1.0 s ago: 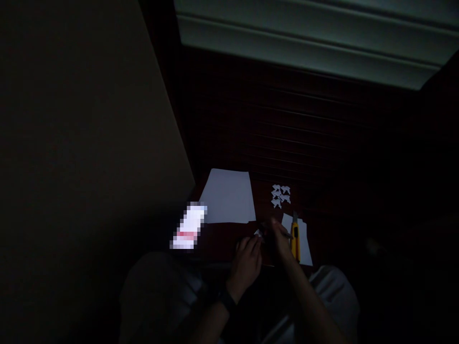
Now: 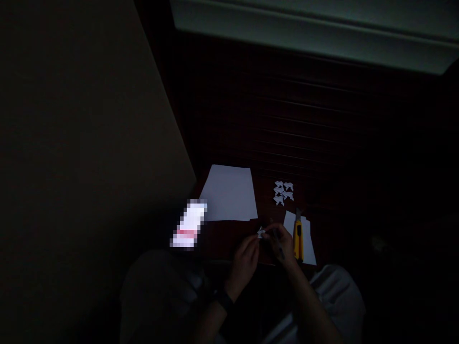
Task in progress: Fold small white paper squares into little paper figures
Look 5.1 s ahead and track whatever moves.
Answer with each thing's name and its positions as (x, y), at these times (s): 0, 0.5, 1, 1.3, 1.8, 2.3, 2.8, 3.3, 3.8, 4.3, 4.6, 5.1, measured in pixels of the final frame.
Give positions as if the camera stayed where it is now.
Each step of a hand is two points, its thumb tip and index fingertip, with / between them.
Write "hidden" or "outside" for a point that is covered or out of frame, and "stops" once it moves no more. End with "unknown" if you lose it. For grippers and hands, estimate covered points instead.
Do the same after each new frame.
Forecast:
slim dark pen: (278, 247) (274, 248) (271, 247) (272, 245) (268, 242) (266, 243) (265, 242) (266, 240) (285, 231) (285, 235) (284, 242) (274, 246)
left hand: (257, 249)/(263, 239) (257, 238)/(264, 231) (257, 238)/(262, 230) (258, 238)/(258, 236) (259, 236)/(260, 233) (260, 240)/(259, 234) (260, 241)/(260, 234) (261, 242)/(264, 238) (260, 251)/(266, 242) (257, 254)/(265, 243) (257, 253)/(264, 241) (255, 242)/(255, 233)
right hand: (267, 234)/(268, 230) (266, 237)/(266, 234) (267, 238)/(265, 233) (267, 237)/(266, 234) (269, 237)/(265, 232) (270, 238)/(266, 233) (272, 238)/(266, 232) (272, 237)/(268, 232) (282, 227)/(279, 224) (280, 227)/(271, 229) (279, 227)/(270, 228) (266, 237)/(266, 233)

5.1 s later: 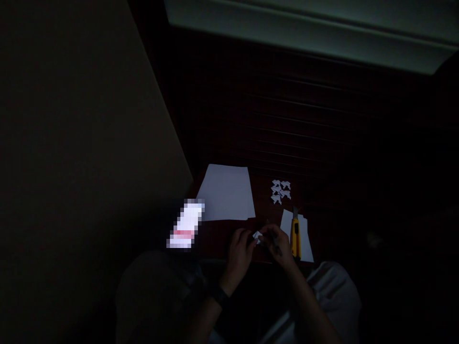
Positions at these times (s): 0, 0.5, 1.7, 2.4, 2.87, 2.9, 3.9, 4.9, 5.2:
slim dark pen: (273, 244) (280, 246) (284, 248) (278, 246) (279, 245) (279, 245) (275, 244) (273, 243) (272, 240)
left hand: (254, 240)/(254, 231) (255, 242)/(256, 237) (254, 243)/(257, 243) (257, 243)/(255, 236) (257, 241)/(256, 235) (257, 242)/(256, 236) (256, 253)/(263, 250) (253, 259)/(263, 246) (254, 259)/(264, 246)

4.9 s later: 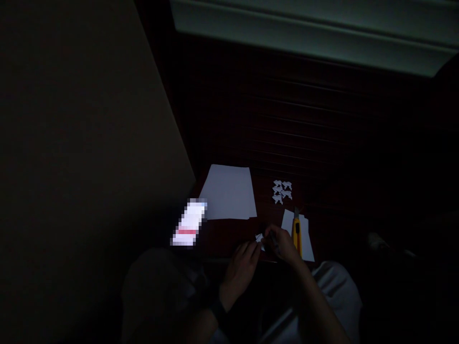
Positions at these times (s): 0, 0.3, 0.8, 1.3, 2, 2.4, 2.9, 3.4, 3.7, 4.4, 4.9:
slim dark pen: (273, 242) (272, 240) (275, 230) (272, 230) (270, 231) (271, 231) (279, 230) (276, 232) stops
right hand: (268, 240)/(267, 237) (267, 236)/(267, 233) (267, 226)/(264, 231) (264, 229)/(263, 236) (263, 230)/(262, 237) (263, 231)/(262, 235) (272, 228)/(270, 233) (269, 230)/(267, 234) (268, 230)/(267, 236) stops

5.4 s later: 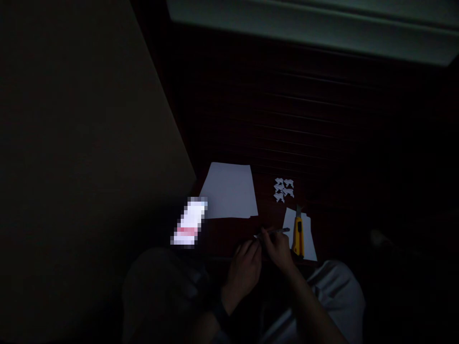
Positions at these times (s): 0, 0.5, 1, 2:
slim dark pen: (273, 232) (276, 234) (281, 223) (277, 223)
left hand: (261, 259)/(266, 247) (260, 259)/(266, 245) (261, 261)/(266, 245) (246, 255)/(248, 256)
right hand: (266, 231)/(263, 236) (268, 230)/(265, 231) (283, 230)/(274, 217) (259, 242)/(262, 239)

